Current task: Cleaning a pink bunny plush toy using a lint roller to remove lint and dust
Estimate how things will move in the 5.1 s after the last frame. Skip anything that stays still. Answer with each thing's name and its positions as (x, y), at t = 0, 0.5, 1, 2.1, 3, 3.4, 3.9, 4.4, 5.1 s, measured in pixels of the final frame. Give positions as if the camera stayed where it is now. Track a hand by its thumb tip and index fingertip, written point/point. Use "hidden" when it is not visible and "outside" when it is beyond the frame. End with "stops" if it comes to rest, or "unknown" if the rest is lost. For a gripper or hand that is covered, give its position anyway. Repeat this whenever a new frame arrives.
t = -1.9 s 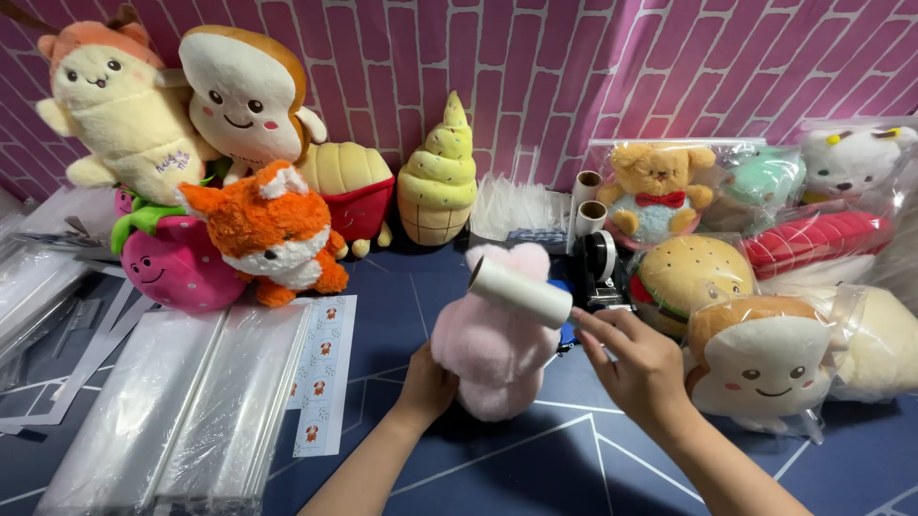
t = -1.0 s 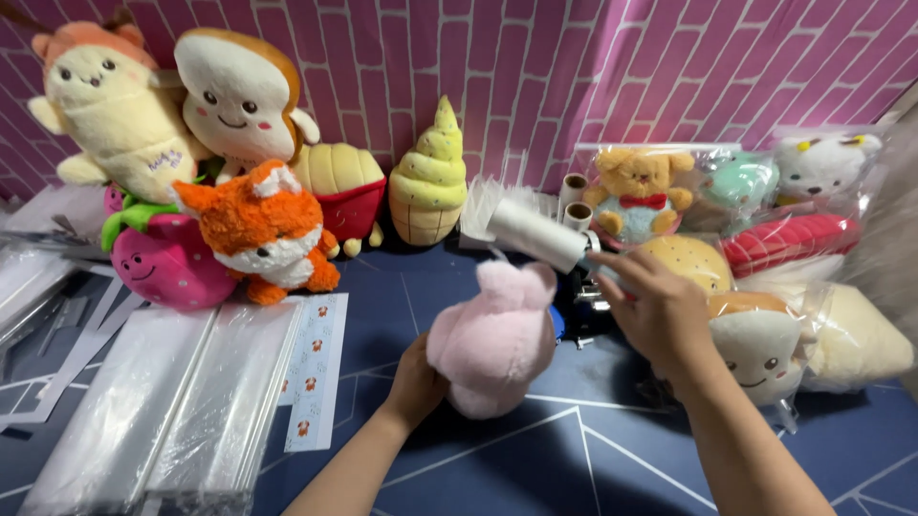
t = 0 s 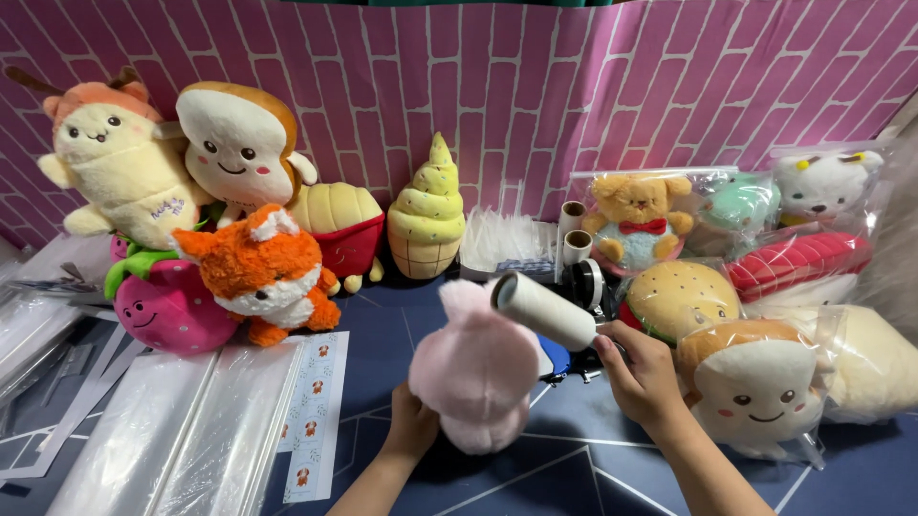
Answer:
pink bunny plush toy: (478, 371) (468, 352) (415, 327) (438, 338) (451, 345) (467, 348) (465, 348) (462, 351) (456, 342)
white lint roller with light blue handle: (555, 318) (524, 363) (541, 344) (495, 363) (501, 346) (540, 306) (526, 314) (512, 329) (527, 329)
left hand: (436, 388)/(426, 408) (433, 386)/(431, 397) (408, 377)/(415, 378) (408, 378)/(425, 373) (422, 372)/(434, 381) (432, 377)/(440, 387) (432, 376)/(441, 382) (431, 376)/(441, 382) (422, 370)/(434, 366)
right hand: (601, 339)/(593, 347) (559, 369)/(558, 377) (574, 357)/(568, 371) (527, 386)/(527, 374) (535, 390)/(536, 374) (560, 352)/(558, 346) (545, 361)/(547, 350) (539, 374)/(539, 358) (555, 370)/(549, 362)

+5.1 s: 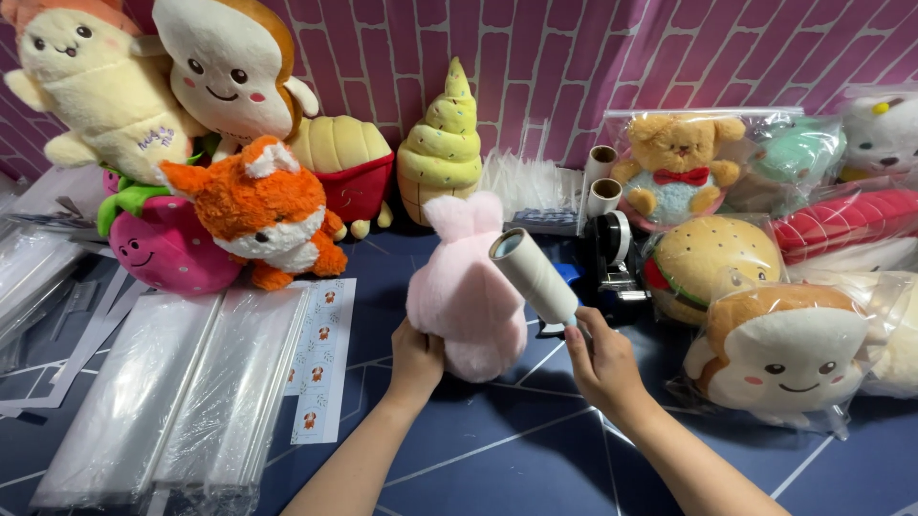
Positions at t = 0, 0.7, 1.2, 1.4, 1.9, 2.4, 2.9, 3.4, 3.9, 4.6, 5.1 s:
pink bunny plush toy: (466, 294) (486, 313) (496, 332) (498, 333) (497, 323) (500, 321) (495, 315) (463, 293) (484, 316) (487, 305) (479, 298)
white lint roller with light blue handle: (542, 284) (587, 251) (543, 297) (556, 279) (489, 395) (577, 279) (522, 308) (493, 359) (535, 279) (519, 313) (485, 351)
left hand: (429, 322)/(442, 318) (446, 329)/(437, 348) (453, 348)/(446, 361) (451, 342)/(446, 363) (449, 342)/(442, 360) (460, 345)/(462, 356) (457, 334)/(455, 355) (421, 326)/(436, 340) (444, 332)/(444, 360) (447, 338)/(445, 358) (442, 341)/(429, 362)
right hand: (570, 328)/(564, 320) (621, 296)/(604, 307) (588, 338)/(598, 336) (602, 324)/(604, 310) (549, 418)/(546, 399) (617, 338)/(620, 316) (569, 361)/(570, 335) (551, 380)/(545, 363) (573, 324)/(578, 304) (558, 346)/(564, 332) (529, 373)/(535, 364)

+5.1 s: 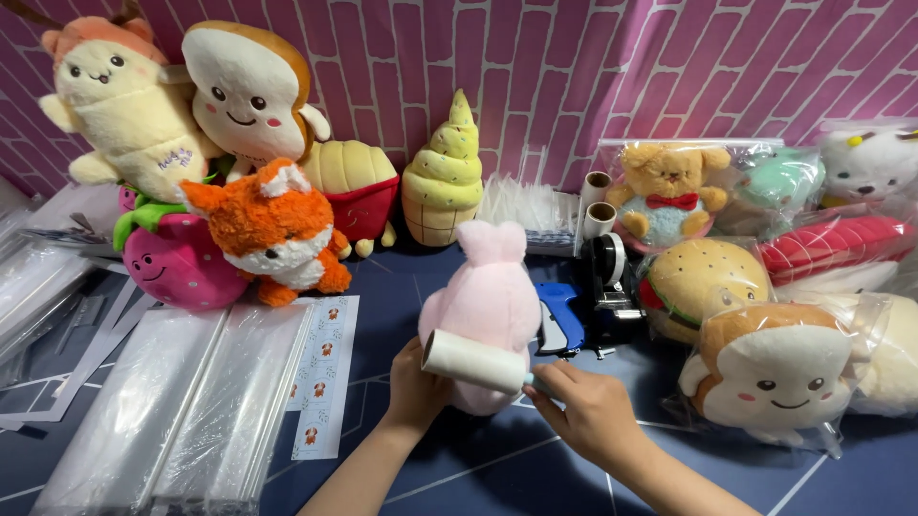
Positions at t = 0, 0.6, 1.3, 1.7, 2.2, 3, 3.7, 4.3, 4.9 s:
pink bunny plush toy: (480, 315) (457, 309) (470, 321) (478, 333) (440, 297) (452, 305) (464, 318) (459, 317) (471, 313)
white lint roller with light blue handle: (488, 365) (539, 328) (580, 292) (550, 300) (554, 310) (547, 330) (525, 355) (528, 342) (532, 329)
left hand: (444, 357)/(432, 378) (415, 338)/(438, 344) (423, 350)/(445, 363) (434, 353)/(457, 360) (405, 341)/(428, 335) (413, 347)/(438, 342) (442, 353)/(441, 365) (438, 345)/(443, 350) (437, 333)/(445, 332)
right hand: (530, 388)/(536, 379) (566, 354)/(569, 357) (600, 323)/(596, 330) (573, 334)/(580, 344) (578, 339)/(583, 348) (574, 353)/(573, 358) (557, 369)/(562, 371) (558, 359)/(560, 359) (562, 355)/(564, 358)

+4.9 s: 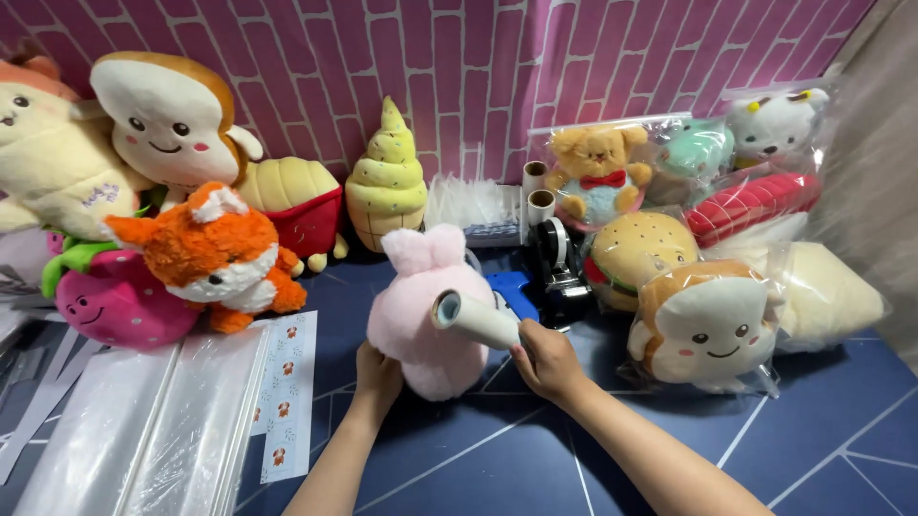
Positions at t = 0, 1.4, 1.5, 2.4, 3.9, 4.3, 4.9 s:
pink bunny plush toy: (429, 315) (440, 327) (446, 331) (456, 337) (430, 306) (424, 303) (435, 309)
white lint roller with light blue handle: (485, 322) (477, 254) (495, 237) (518, 228) (445, 345) (507, 252) (460, 286)
left hand: (397, 340)/(406, 337) (407, 348)/(401, 371) (412, 348)/(401, 371) (420, 357)/(410, 377) (397, 352)/(394, 372) (394, 336)/(397, 359) (414, 345)/(409, 364)
right hand: (515, 343)/(519, 346) (517, 281)/(524, 263) (533, 271)/(541, 254) (567, 269)/(566, 249) (507, 351)/(490, 334) (552, 290)/(553, 270) (513, 318)/(507, 295)

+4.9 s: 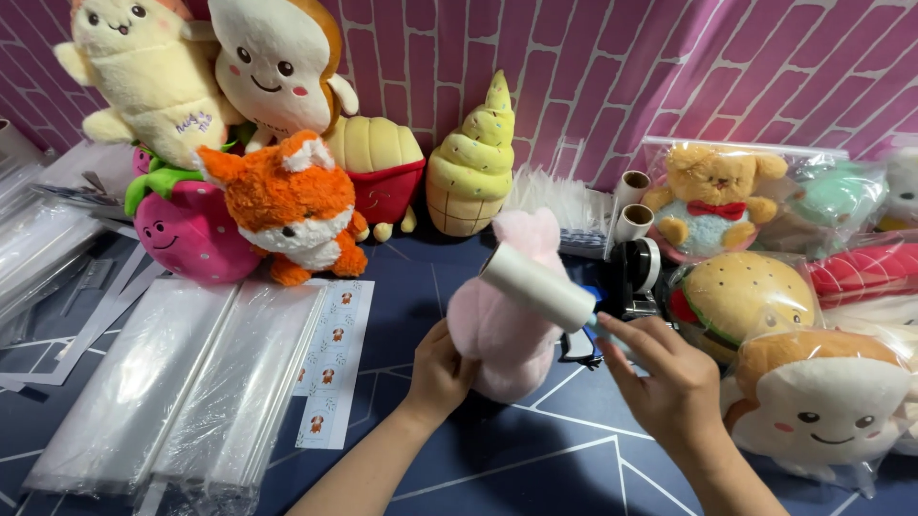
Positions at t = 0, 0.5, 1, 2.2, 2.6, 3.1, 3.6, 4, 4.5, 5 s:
pink bunny plush toy: (508, 310) (492, 297) (482, 277) (473, 274) (475, 275) (472, 274) (476, 276) (481, 275) (481, 277) (515, 325)
white lint roller with light blue handle: (549, 294) (591, 320) (518, 376) (529, 356) (509, 385) (523, 362) (535, 350) (537, 367) (511, 384) (570, 355)
left hand: (480, 343)/(467, 360) (458, 325)/(452, 353) (448, 319)/(452, 343) (449, 318)/(459, 329) (450, 317)/(461, 327) (443, 318)/(458, 314) (455, 321)/(462, 330) (457, 322)/(468, 333) (447, 317)/(465, 324) (469, 339)/(464, 369)
right hand: (603, 342)/(603, 316) (635, 354)/(631, 343) (564, 397)/(562, 380) (568, 385)/(569, 368) (556, 400)/(554, 381) (567, 383)/(567, 373) (571, 382)/(572, 362) (576, 392)/(576, 370) (557, 395)/(559, 383) (609, 375)/(607, 354)

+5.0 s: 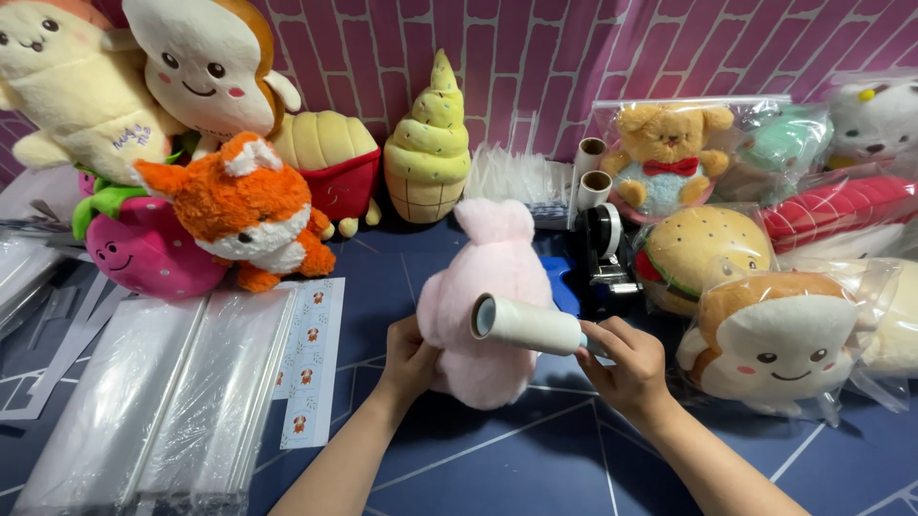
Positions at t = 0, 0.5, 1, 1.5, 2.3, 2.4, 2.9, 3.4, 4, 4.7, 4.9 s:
pink bunny plush toy: (485, 305) (475, 312) (487, 299) (484, 306) (475, 309) (473, 311) (472, 303) (459, 290) (476, 300) (482, 290) (480, 291)
white lint roller with light blue handle: (538, 328) (558, 316) (522, 349) (561, 301) (522, 348) (539, 318) (573, 276) (493, 343) (466, 366) (473, 341) (486, 305)
left hand: (441, 325)/(440, 354) (430, 331)/(420, 346) (435, 316)/(442, 336) (429, 324)/(438, 331) (436, 318)/(423, 335) (434, 319)/(418, 336) (425, 308)/(434, 337) (415, 312)/(407, 332) (420, 315)/(418, 330) (429, 316)/(420, 335) (421, 306)/(420, 332)
right hand: (576, 343)/(573, 323) (588, 345)/(584, 326) (551, 365)/(554, 363) (580, 332)/(575, 325) (560, 358)/(561, 339) (572, 342)/(569, 324) (597, 322)/(604, 305) (542, 363)/(540, 343) (530, 392)/(519, 376) (531, 373)/(520, 357) (541, 349)/(535, 327)

